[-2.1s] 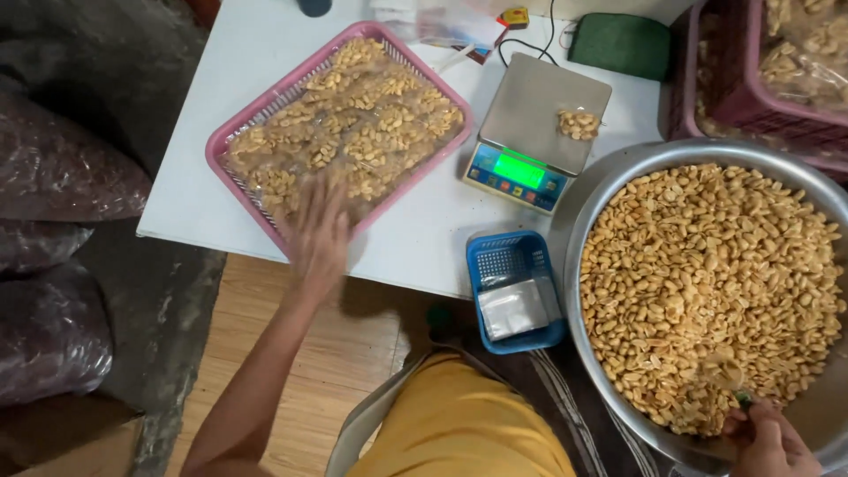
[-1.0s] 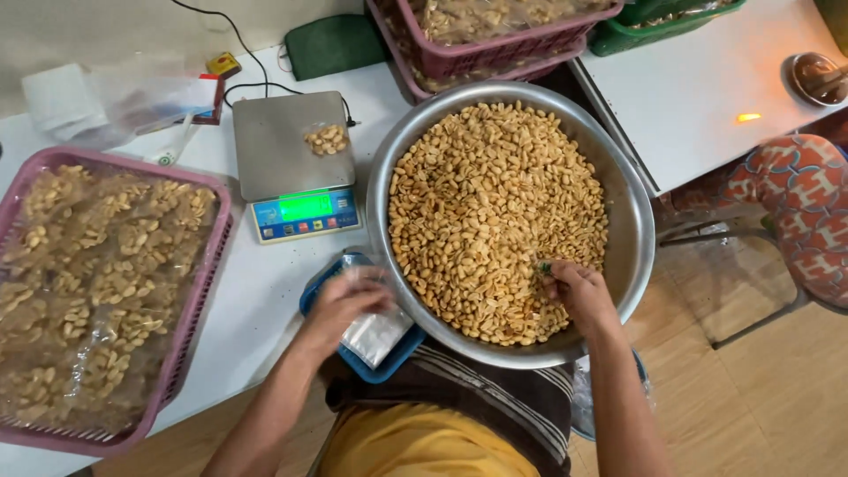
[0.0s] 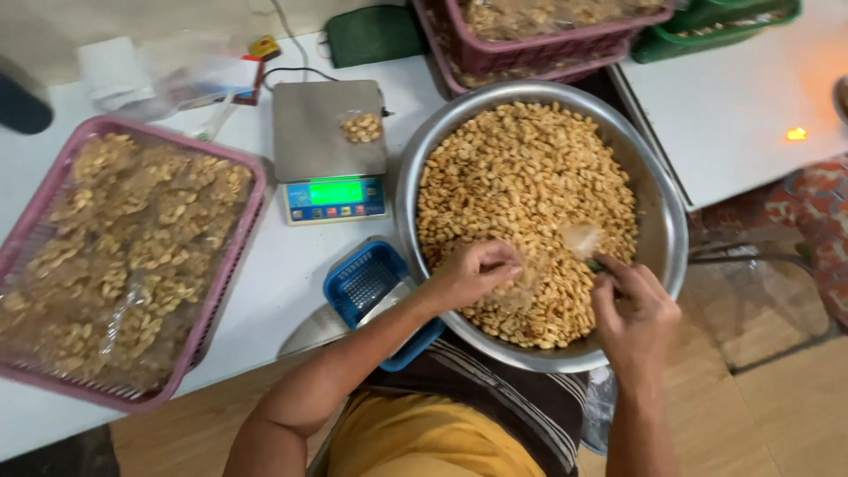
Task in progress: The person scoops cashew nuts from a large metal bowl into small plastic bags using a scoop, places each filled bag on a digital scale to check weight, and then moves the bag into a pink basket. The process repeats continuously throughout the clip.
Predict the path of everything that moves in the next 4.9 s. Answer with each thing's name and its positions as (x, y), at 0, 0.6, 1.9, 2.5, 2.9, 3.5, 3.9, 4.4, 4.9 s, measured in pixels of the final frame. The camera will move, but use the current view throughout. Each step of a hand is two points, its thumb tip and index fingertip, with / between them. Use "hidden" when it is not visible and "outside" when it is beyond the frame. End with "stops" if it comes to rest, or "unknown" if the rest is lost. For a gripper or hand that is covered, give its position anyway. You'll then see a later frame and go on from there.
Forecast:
small clear scoop with green handle: (583, 242) (579, 265) (562, 260) (544, 251) (582, 240) (552, 264) (553, 262) (537, 250) (582, 269)
small clear bag of nuts: (514, 278) (302, 122) (302, 122) (302, 122) (302, 122) (302, 122) (315, 148) (489, 280) (101, 301)
small clear bag of nuts: hidden hidden (353, 257) (511, 271) (528, 268) (359, 134) (351, 134) stops
left hand: (519, 271)/(522, 260) (353, 144)/(358, 126) (375, 274)/(378, 270) (521, 277)/(519, 265) (520, 278)/(532, 253) (354, 143)/(353, 133) (288, 133)/(294, 125) (488, 304)/(497, 258) (121, 273)/(87, 283)
right hand: (599, 277)/(593, 262) (600, 291)/(593, 276) (584, 271)/(576, 271) (570, 280)/(558, 267) (599, 276)/(594, 261) (568, 285)/(563, 275) (584, 280)/(576, 269) (561, 286)/(555, 269) (602, 297)/(598, 278)

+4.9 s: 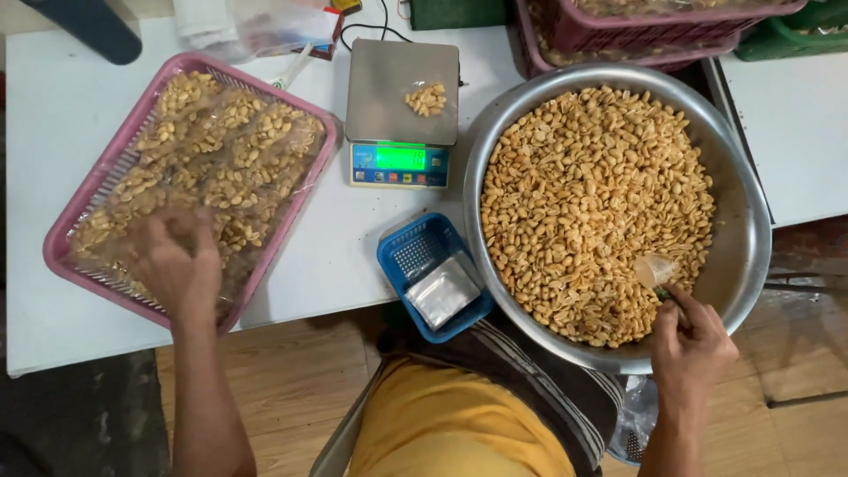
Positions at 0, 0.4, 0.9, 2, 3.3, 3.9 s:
small clear scoop with green handle: (655, 273) (696, 243) (623, 271) (618, 260) (653, 246) (634, 256)
small clear bag of nuts: hidden (446, 277) (458, 259) (586, 263) (611, 271) (379, 100)
left hand: (199, 211)/(167, 217) (449, 290)/(429, 262) (470, 256)/(478, 249) (567, 275)/(591, 248) (600, 276)/(607, 259) (406, 132)/(412, 102)
right hand: (674, 306)/(671, 285) (697, 261)/(691, 257) (651, 279)/(637, 288) (638, 278)/(625, 276) (691, 275)/(676, 260) (644, 281)/(642, 268)

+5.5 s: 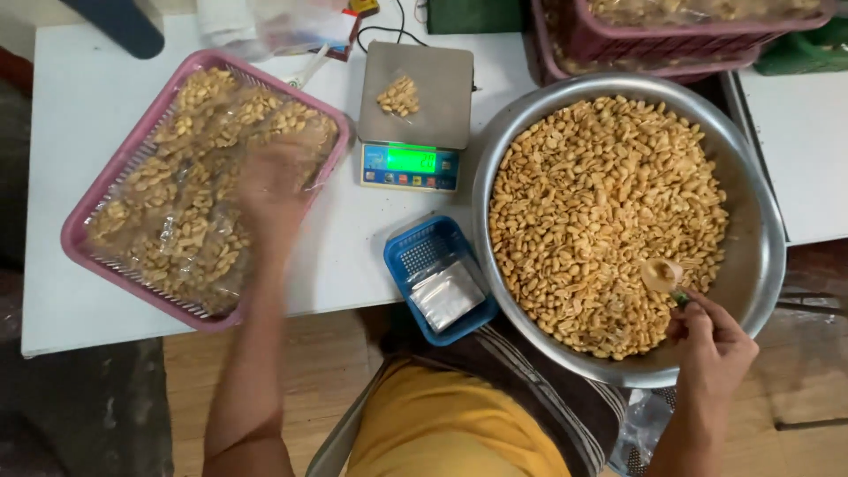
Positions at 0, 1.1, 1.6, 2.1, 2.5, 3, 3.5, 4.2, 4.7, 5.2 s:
small clear scoop with green handle: (662, 277) (626, 277) (625, 256) (657, 261) (658, 277) (645, 272) (651, 278) (655, 284) (657, 258) (630, 273)
small clear bag of nuts: (399, 97) (399, 97) (399, 97) (399, 97) (399, 97) (412, 131) (573, 298) (169, 243) hidden hidden
small clear bag of nuts: hidden (519, 259) (586, 274) (605, 279) (459, 115) (451, 107) stops
small clear bag of nuts: hidden hidden hidden hidden hidden hidden hidden hidden (437, 284) (543, 261)
left hand: (294, 158)/(286, 160) (521, 265)/(524, 269) (602, 281)/(593, 269) (600, 276)/(605, 268) (481, 109)/(478, 109) (404, 115)/(405, 116) (587, 258)/(593, 272) (213, 242)/(181, 216) (437, 271)/(436, 270) (554, 272)/(546, 275)
right hand: (693, 307)/(683, 289) (656, 294)/(646, 300) (650, 288)/(645, 270) (699, 290)/(685, 273) (674, 303)/(665, 287) (666, 300)/(657, 284) (659, 305)/(657, 290) (666, 307)/(666, 293) (661, 275)/(657, 277) (668, 288)/(652, 283)

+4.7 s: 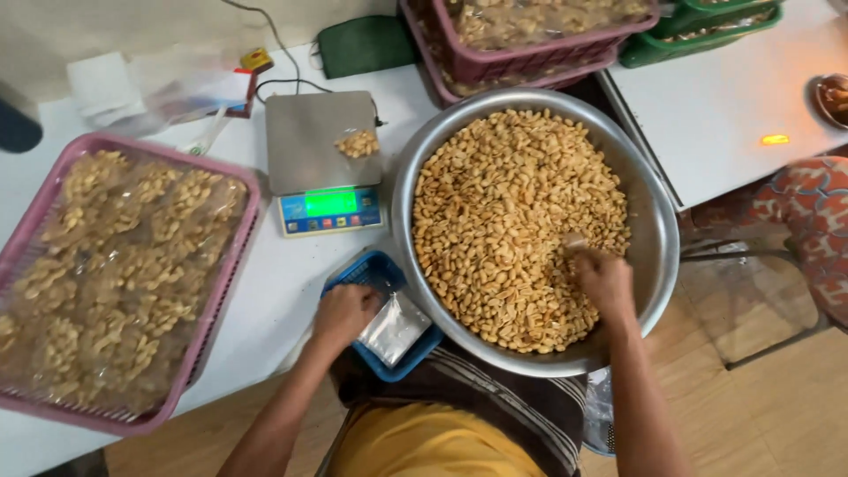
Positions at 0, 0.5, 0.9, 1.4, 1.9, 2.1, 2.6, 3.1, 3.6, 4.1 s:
small clear scoop with green handle: (575, 244) (552, 264) (532, 257) (565, 255) (561, 265) (558, 263) (575, 247) (547, 272) (539, 257) (558, 254)
small clear bag of nuts: (356, 143) (356, 143) (356, 143) (356, 143) (356, 143) (306, 158) hidden hidden hidden hidden
small clear bag of nuts: (382, 314) (468, 272) (514, 270) (449, 217) (307, 144) stops
small clear bag of nuts: hidden hidden hidden hidden hidden hidden hidden (358, 274) (496, 274) (529, 277)
left hand: (378, 302)/(378, 301) (480, 281)/(474, 285) (513, 291)/(517, 264) (450, 205)/(455, 209) (359, 157)/(360, 155) (282, 152)/(286, 148) (315, 272)/(306, 254) (373, 286)/(383, 282) (512, 281)/(502, 277) (521, 296)/(536, 260)
right hand: (581, 258)/(580, 261) (585, 271)/(573, 269) (559, 283)/(549, 271) (600, 273)/(587, 260) (591, 277)/(579, 275) (591, 279)/(580, 275) (596, 262)/(594, 279) (569, 276)/(560, 277) (577, 276)/(562, 262) (591, 281)/(578, 263)

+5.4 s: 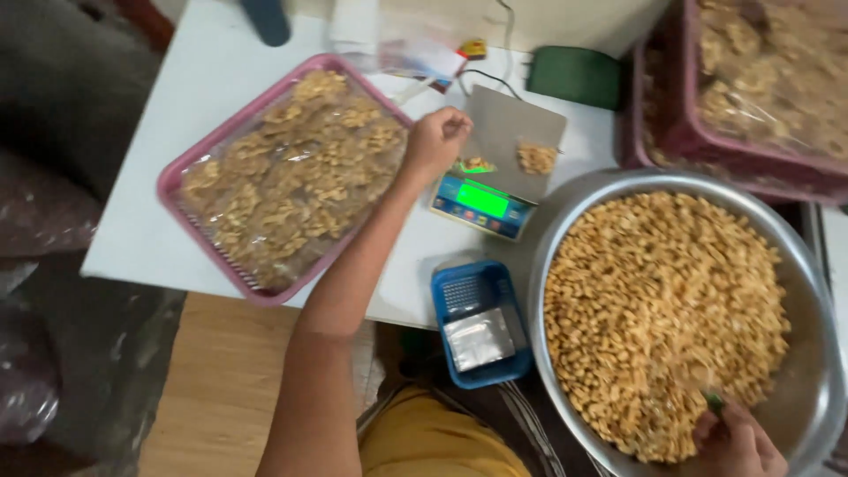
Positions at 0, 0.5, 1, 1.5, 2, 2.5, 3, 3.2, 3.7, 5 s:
small clear scoop with green handle: (696, 378) (699, 386) (684, 355) (681, 369) (693, 352) (711, 354) (694, 373) (693, 372) (676, 370) (740, 370)
small clear bag of nuts: (470, 156) (290, 139) hidden hidden hidden hidden hidden hidden hidden hidden
small clear bag of nuts: (535, 158) (535, 158) (535, 158) (535, 158) (535, 158) (535, 158) (535, 158) (535, 158) (589, 320) hidden
small clear bag of nuts: hidden hidden (472, 323) (574, 327) (652, 348) (649, 359) (489, 139) (481, 128) stops
left hand: (462, 129)/(468, 126) (283, 121)/(279, 120) (474, 317)/(471, 312) (590, 340)/(583, 338) (640, 375)/(657, 345) (644, 368)/(658, 350) (508, 145)/(515, 136) (516, 171)/(536, 167) (600, 298)/(612, 310) (478, 329)/(468, 315)
right hand: (728, 409)/(715, 398) (730, 407)/(711, 406) (693, 378)/(687, 371) (716, 394)/(697, 379) (707, 396)/(705, 375) (748, 401)/(737, 378) (726, 406)/(713, 394) (725, 406)/(709, 388) (710, 405)/(695, 388) (728, 384)/(726, 382)

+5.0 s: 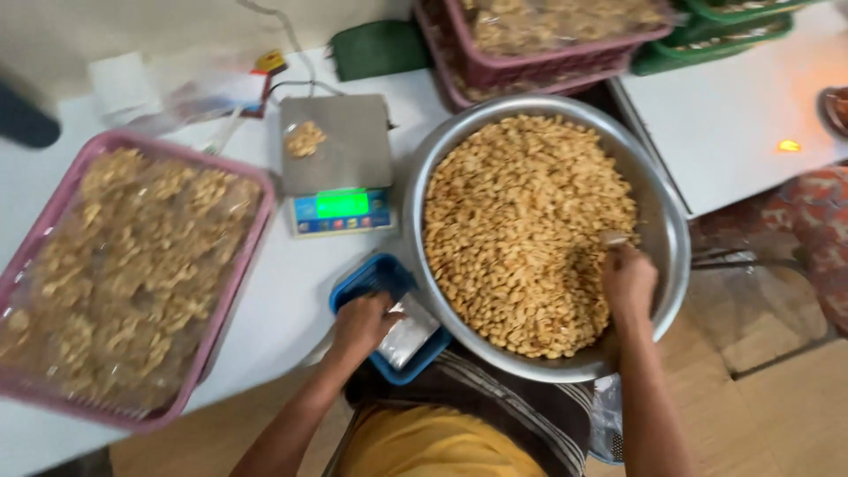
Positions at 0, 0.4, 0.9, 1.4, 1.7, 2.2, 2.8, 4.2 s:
small clear scoop with green handle: (615, 241) (562, 277) (591, 253) (547, 263) (593, 270) (667, 307) (662, 300) outside
small empty clear plastic bag: (401, 315) (396, 274) (439, 281) (413, 277) (413, 279) (406, 277) (404, 280) (388, 277)
left hand: (402, 321)/(389, 313) (405, 292)/(408, 274) (431, 295)/(447, 271) (419, 288)/(428, 271) (419, 287)/(427, 272) (412, 286)/(420, 274) (410, 289)/(419, 276) (390, 284)/(398, 274)
right hand: (611, 257)/(611, 255) (581, 280)/(570, 284) (607, 279)/(600, 264) (572, 286)/(560, 273) (623, 299)/(610, 282) (699, 340)/(693, 327) (698, 334)/(689, 317) outside

